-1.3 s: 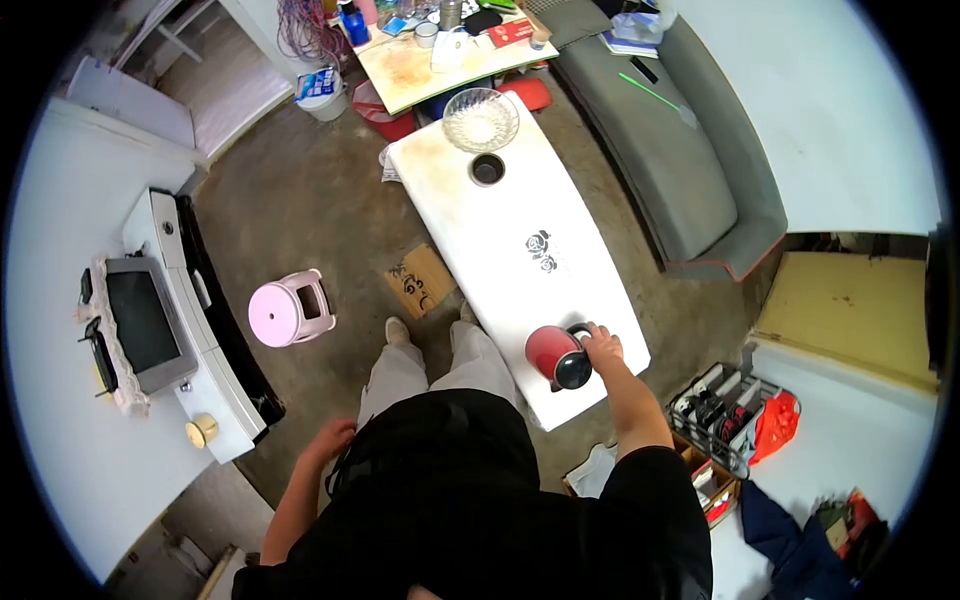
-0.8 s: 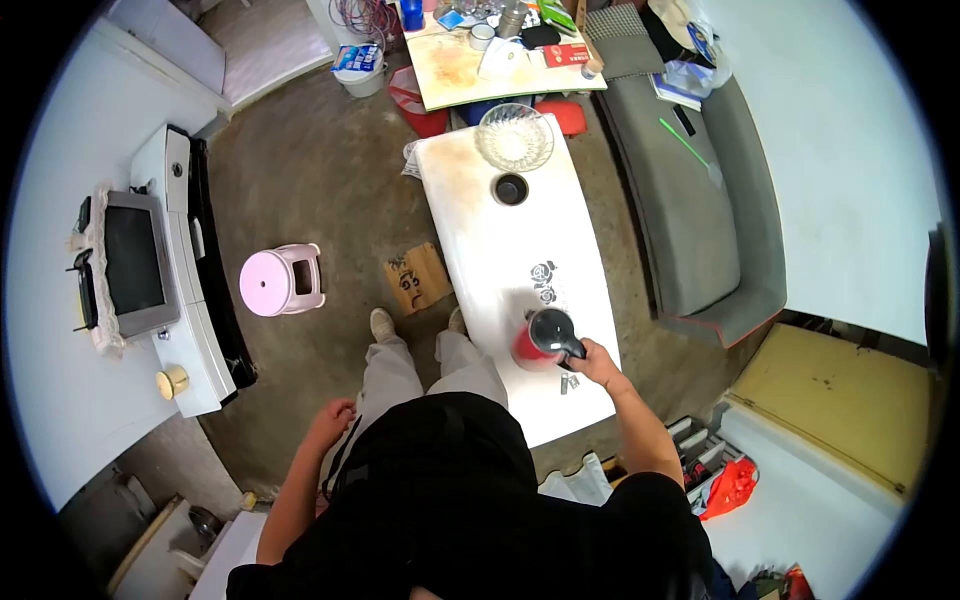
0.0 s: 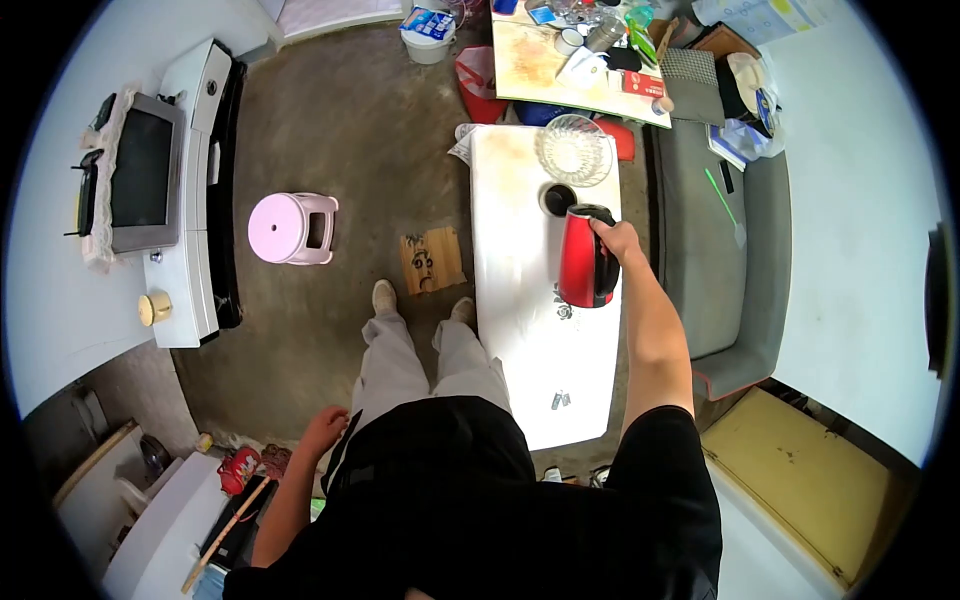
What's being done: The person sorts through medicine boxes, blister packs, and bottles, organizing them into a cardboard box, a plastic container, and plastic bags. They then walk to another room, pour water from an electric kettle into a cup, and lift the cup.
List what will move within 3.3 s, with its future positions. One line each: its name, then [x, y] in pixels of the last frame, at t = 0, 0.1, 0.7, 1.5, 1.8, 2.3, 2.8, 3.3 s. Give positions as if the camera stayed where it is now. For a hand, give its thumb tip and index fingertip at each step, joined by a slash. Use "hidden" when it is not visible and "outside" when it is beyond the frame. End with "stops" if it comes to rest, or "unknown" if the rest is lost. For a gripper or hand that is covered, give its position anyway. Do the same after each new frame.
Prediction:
red electric kettle: [588, 256] [587, 257] [586, 257] [583, 255] [581, 252] [587, 275] [599, 291] [599, 291]
left hand: [342, 419]/[345, 414] [343, 420]/[346, 415] [342, 411]/[345, 406] [342, 404]/[345, 400] [344, 403]/[346, 399] [353, 398]/[353, 393] [372, 379]/[375, 377] [386, 370]/[392, 367]
right hand: [593, 221]/[605, 243] [591, 221]/[604, 243] [588, 216]/[602, 237] [584, 216]/[598, 237] [589, 233]/[601, 254] [602, 302]/[607, 307] [563, 241]/[603, 225] [542, 204]/[580, 191]

